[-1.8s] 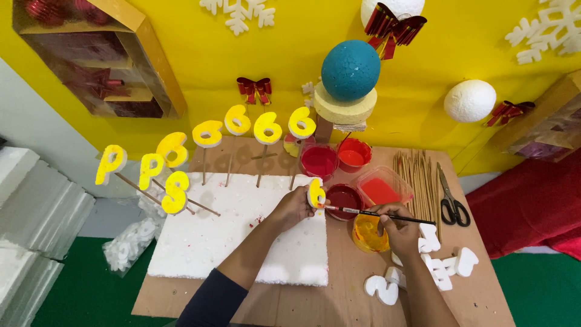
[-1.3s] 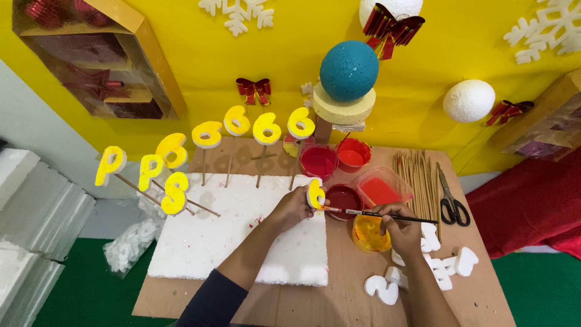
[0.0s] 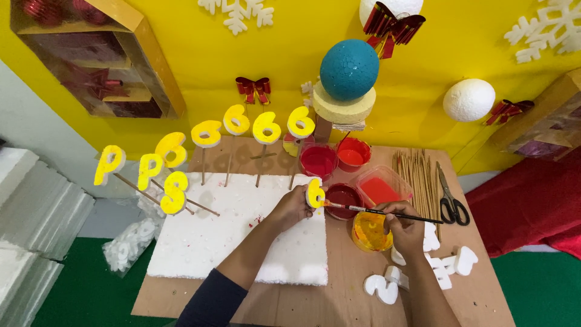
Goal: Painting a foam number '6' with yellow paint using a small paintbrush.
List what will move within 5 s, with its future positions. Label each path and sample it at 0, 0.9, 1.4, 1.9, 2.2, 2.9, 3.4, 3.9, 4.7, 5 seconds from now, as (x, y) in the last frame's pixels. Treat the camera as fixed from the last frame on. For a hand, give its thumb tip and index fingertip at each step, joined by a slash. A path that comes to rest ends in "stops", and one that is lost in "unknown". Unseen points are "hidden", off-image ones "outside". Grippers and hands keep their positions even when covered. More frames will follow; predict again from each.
right hand: (387, 213)/(385, 213) (389, 213)/(388, 212) (384, 214)/(382, 214) (387, 213)/(385, 212) (383, 213)/(381, 213) (389, 212)/(388, 211) (393, 204)/(391, 202) (391, 202)/(390, 200) (401, 202)/(400, 200) (390, 203)/(389, 201)

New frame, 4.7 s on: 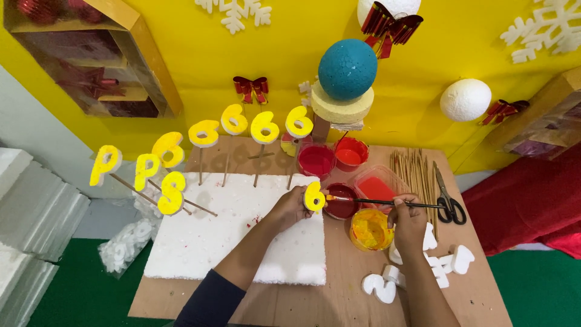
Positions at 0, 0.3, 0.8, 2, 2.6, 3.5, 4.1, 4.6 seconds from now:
right hand: (399, 201)/(398, 200) (388, 202)/(387, 200) (396, 200)/(394, 198) (398, 204)/(398, 203) (383, 206)/(382, 204) (383, 205)/(381, 203) (389, 204)/(387, 203) (394, 203)/(393, 201)

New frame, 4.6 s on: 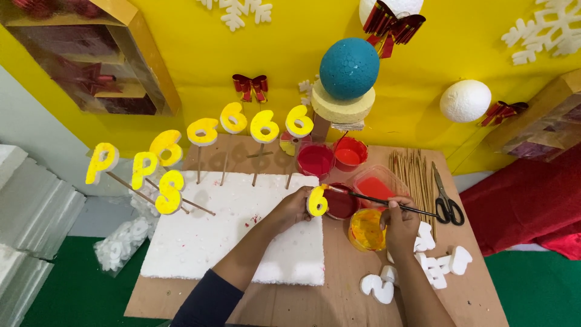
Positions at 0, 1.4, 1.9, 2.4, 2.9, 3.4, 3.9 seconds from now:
small black-handled paintbrush: (381, 202) (374, 206) (374, 206) (378, 204) (382, 200) (383, 199) (373, 210)
right hand: (394, 203)/(393, 201) (381, 203)/(381, 202) (384, 202)/(383, 202) (390, 202)/(390, 202) (395, 200)/(394, 199) (395, 200)/(394, 199) (384, 205)/(382, 206)

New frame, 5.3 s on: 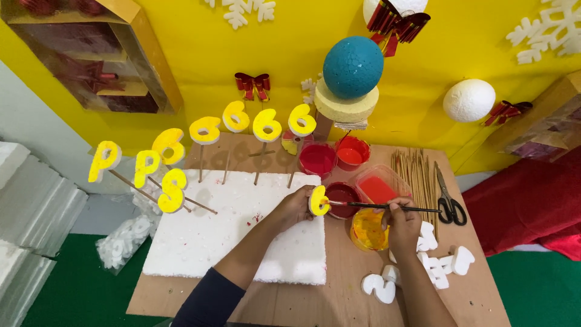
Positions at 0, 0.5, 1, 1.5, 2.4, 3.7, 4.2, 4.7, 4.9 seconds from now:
small black-handled paintbrush: (380, 206) (380, 205) (380, 205) (386, 208) (385, 205) (380, 204) (385, 200) (392, 200) (403, 196)
right hand: (393, 203)/(392, 204) (390, 202)/(389, 202) (392, 201)/(390, 203) (398, 204)/(397, 203) (397, 201)/(396, 202) (392, 203)/(390, 203) (399, 200)/(398, 200) (403, 202)/(402, 200) (414, 200)/(411, 197)

